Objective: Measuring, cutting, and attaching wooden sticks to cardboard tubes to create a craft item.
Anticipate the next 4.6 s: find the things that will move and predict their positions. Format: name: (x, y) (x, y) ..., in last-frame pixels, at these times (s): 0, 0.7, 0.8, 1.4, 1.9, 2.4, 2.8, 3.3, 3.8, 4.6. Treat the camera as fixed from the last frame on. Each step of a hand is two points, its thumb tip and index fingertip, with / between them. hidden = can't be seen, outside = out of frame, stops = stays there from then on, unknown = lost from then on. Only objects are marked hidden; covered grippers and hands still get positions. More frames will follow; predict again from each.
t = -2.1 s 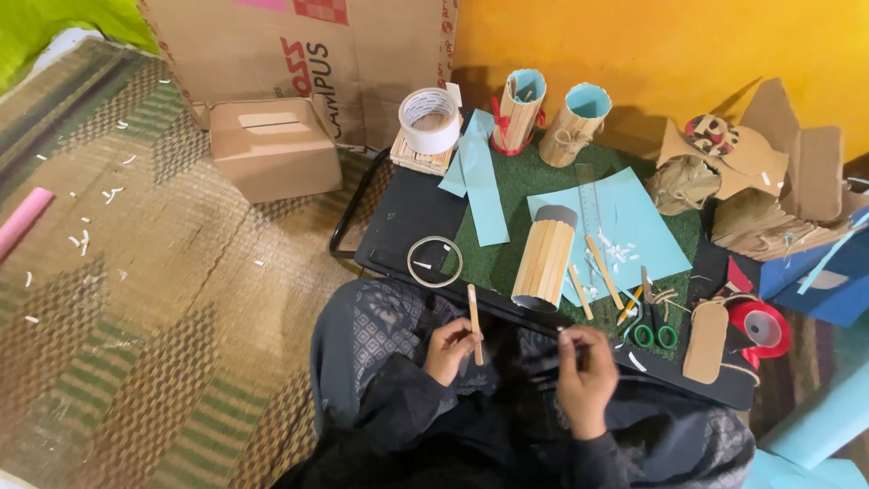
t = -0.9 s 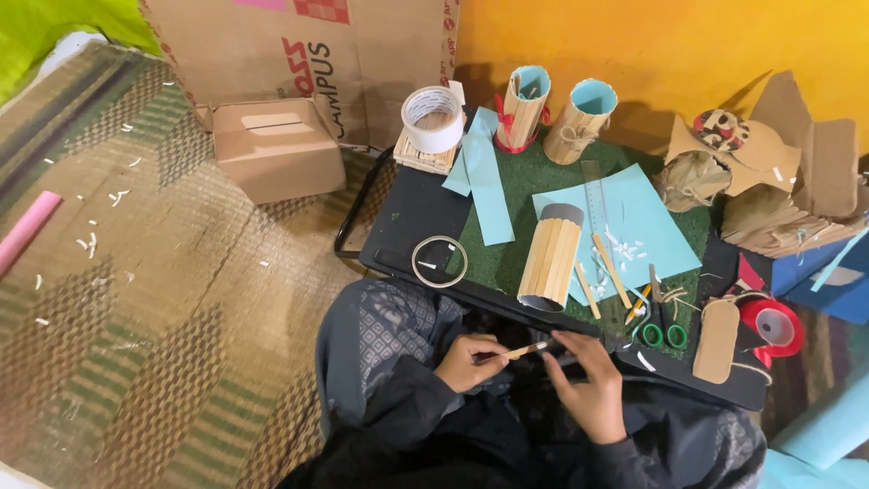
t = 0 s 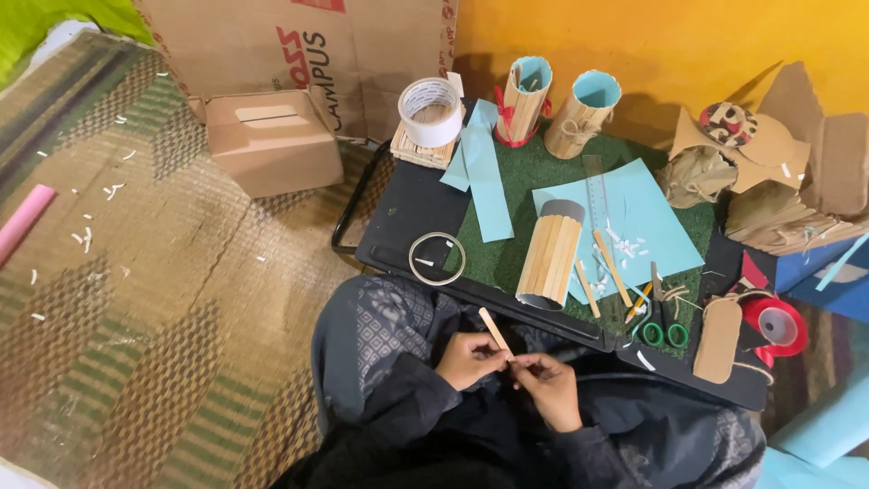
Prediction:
wooden craft stick: (496, 333) (491, 340) (491, 341) (495, 347) (484, 335) (497, 337) (517, 347) (529, 351) (578, 319) (557, 242)
blue tube with grey rim, partly covered in sticks: (550, 254) (550, 254) (550, 254) (550, 254) (550, 254) (550, 254) (550, 254) (550, 254) (559, 247) (554, 229)
left hand: (505, 359)/(503, 358) (503, 361)/(502, 360) (503, 361)/(502, 360) (507, 363)/(500, 363) (493, 349)/(491, 351) (499, 352)/(499, 354) (513, 361)/(514, 365) (520, 367)/(521, 371) (556, 242)/(524, 219) (553, 232)/(546, 194)
right hand: (516, 369)/(514, 363) (512, 372)/(513, 366) (511, 372)/(512, 365) (519, 367)/(517, 364) (519, 371)/(518, 354) (609, 312)/(617, 313) (642, 301)/(645, 268) (542, 346)/(538, 319) (602, 320)/(620, 310) (573, 238)/(598, 234)

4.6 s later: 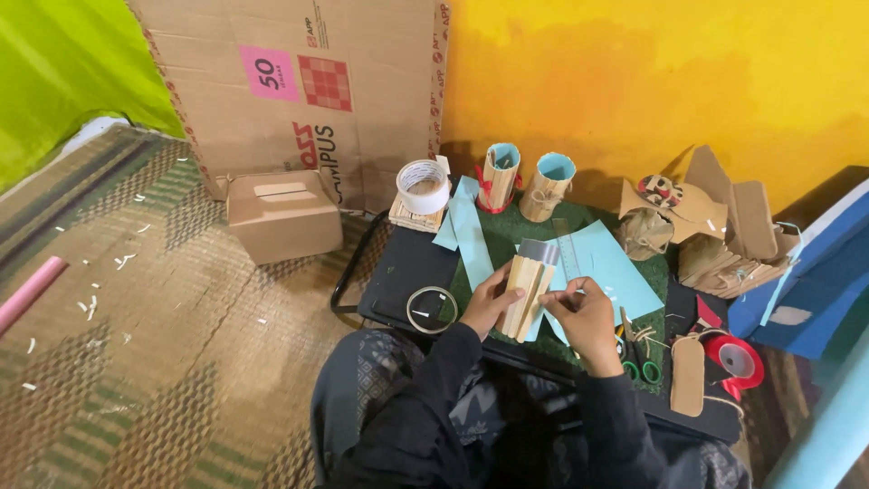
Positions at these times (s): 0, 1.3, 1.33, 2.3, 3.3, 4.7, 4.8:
blue tube with grey rim, partly covered in sticks: (527, 289) (525, 292) (525, 292) (524, 289) (527, 293) (496, 280) (506, 282)
left hand: (527, 293)/(518, 261) (526, 295)/(517, 262) (526, 295)/(517, 262) (527, 295)/(513, 259) (531, 301)/(518, 262) (479, 262)/(477, 261) (479, 265)/(484, 262)
right hand: (544, 298)/(565, 293) (542, 297)/(564, 299) (542, 297)/(564, 299) (538, 287)/(555, 295) (544, 263)/(561, 257) (484, 339)/(526, 295) (494, 338)/(528, 302)

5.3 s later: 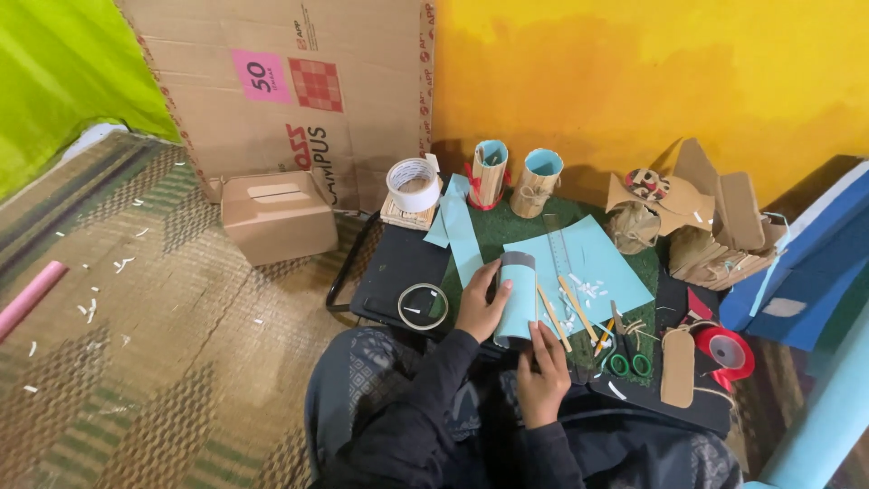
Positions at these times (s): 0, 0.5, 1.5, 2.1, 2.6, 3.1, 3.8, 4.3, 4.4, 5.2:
pair of wooden craft sticks: (577, 308) (577, 308) (588, 261) (491, 136) (479, 137) (482, 150) (485, 167) stops
wide white tape roll: (413, 185) (413, 185) (413, 185) (413, 185) (413, 185) (413, 185) (418, 178) (402, 253) stops
left hand: (509, 285)/(500, 262) (506, 288)/(500, 262) (479, 316)/(485, 301) (490, 330)/(491, 316) (492, 326)/(491, 320) (484, 330)/(482, 315) (412, 225)/(394, 202) (381, 232)/(383, 219) (381, 232)/(384, 222) (399, 222)/(397, 206)
right hand: (527, 350)/(533, 325) (565, 338)/(573, 331) (614, 295)/(616, 287) (535, 140)/(539, 139) (517, 112)/(526, 112) (466, 151)/(465, 141) (417, 205)/(425, 160) (413, 286)/(399, 244) (414, 291)/(398, 247) (449, 208)/(453, 213)

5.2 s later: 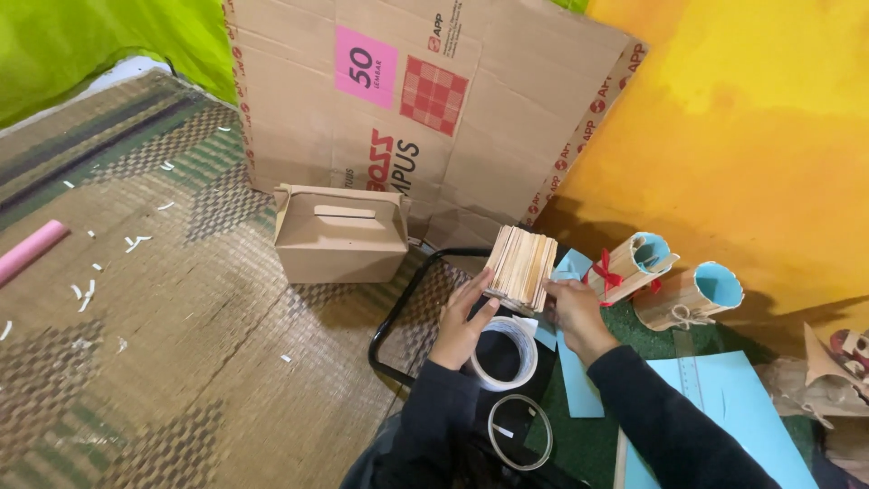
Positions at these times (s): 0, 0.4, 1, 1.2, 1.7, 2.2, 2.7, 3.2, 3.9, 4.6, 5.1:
wide white tape roll: (501, 353) (501, 353) (501, 353) (501, 353) (498, 341) (535, 262) (534, 272) stops
bunch of wooden craft sticks: (523, 265) (523, 265) (539, 268) (549, 267) (587, 293) (599, 350) (636, 396) (655, 444) (505, 381) (491, 360) (499, 369)
thin tape ring: (520, 432) (520, 432) (520, 432) (520, 432) (520, 432) (520, 432) (521, 439) (594, 319) (572, 360) stops
left hand: (498, 296)/(493, 269) (492, 295)/(492, 267) (481, 296)/(478, 273) (482, 322)/(470, 276) (492, 383)/(495, 304) (539, 303)/(516, 235) (486, 406)/(488, 403) (568, 308)/(557, 307) (505, 359)/(504, 351) (486, 337)/(472, 332) (489, 342)/(477, 302)
right hand: (546, 277)/(546, 282) (554, 272)/(558, 276) (573, 271)/(580, 272) (585, 273)/(593, 272) (644, 311)/(639, 312) (646, 377)/(641, 382) (680, 422)/(679, 434) (698, 470)/(695, 480) (537, 404)/(531, 393) (509, 439)/(520, 414) (521, 468)/(530, 446)

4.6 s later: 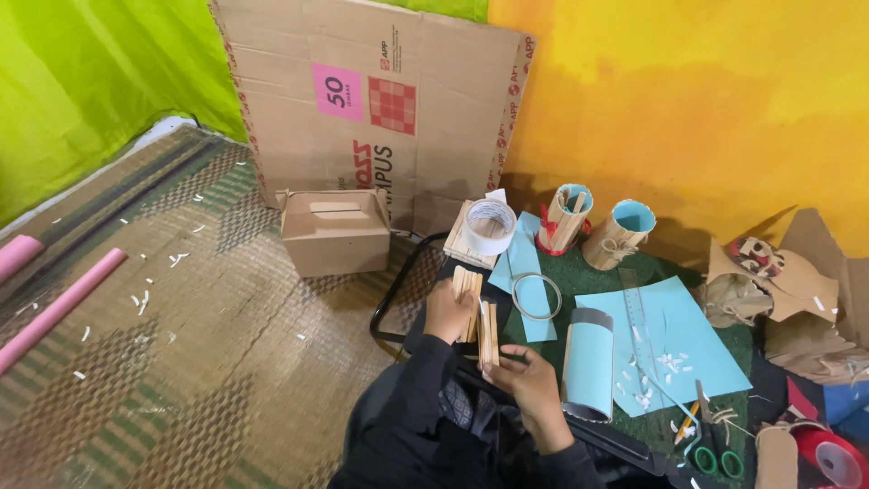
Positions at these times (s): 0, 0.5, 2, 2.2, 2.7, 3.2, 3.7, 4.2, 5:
blue tube with grey rim, partly covered in sticks: (588, 364) (588, 364) (588, 364) (588, 364) (588, 364) (602, 363) (668, 317) (662, 346) (675, 354)
wooden craft stick: hidden hidden hidden (455, 393) (510, 398) (632, 403) (662, 429) (617, 451) (591, 397)
left hand: (469, 294)/(458, 293) (472, 298)/(457, 265) (459, 396)/(458, 384) (464, 390)/(456, 399) (531, 416)/(520, 391) (583, 412)/(585, 369) (603, 337)/(638, 304) (574, 333)/(598, 298) (516, 364)/(477, 360)
right hand: (491, 369)/(503, 351) (503, 389)/(513, 375) (491, 379)/(498, 361) (494, 383)/(500, 372) (530, 436)/(525, 422) (634, 447)/(630, 432) (663, 475)/(662, 463) (652, 487)/(656, 479) (626, 425)/(625, 414)

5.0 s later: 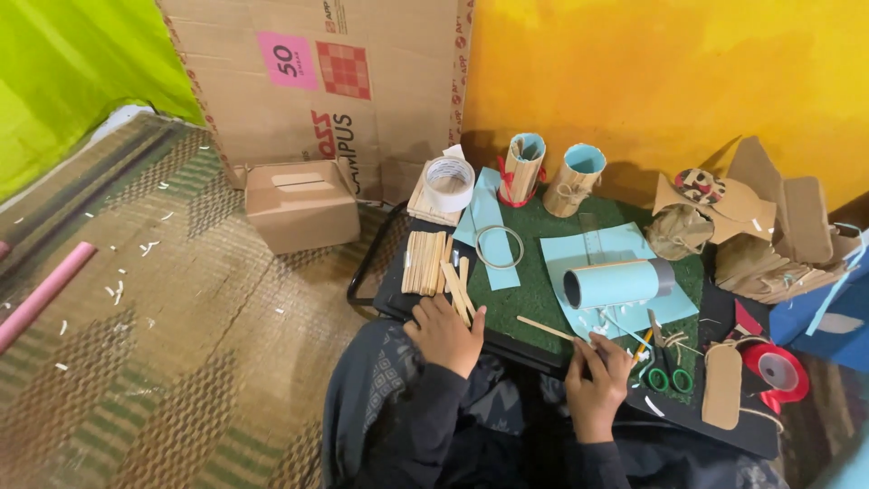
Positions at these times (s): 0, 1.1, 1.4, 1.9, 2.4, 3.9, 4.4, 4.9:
thin tape ring: (498, 246) (501, 242) (543, 269) (557, 306) (543, 297) (531, 311) (490, 278) (494, 288)
wooden craft stick: (547, 329) (543, 328) (548, 331) (564, 345) (554, 326) hidden (536, 326) (534, 329)
left hand: (480, 306)/(442, 305) (491, 269)/(500, 250) (534, 298)/(535, 288) (540, 333)/(548, 328) (546, 330)/(556, 301) (536, 330)/(538, 335) (503, 304)/(501, 304) (524, 319)/(510, 314)
right hand: (579, 351)/(577, 341) (578, 360)/(572, 340) (579, 357)/(579, 339) (571, 350)/(583, 332) (555, 333)/(559, 325) (548, 343)/(548, 336) (536, 332)/(548, 315) (544, 335)/(552, 326)

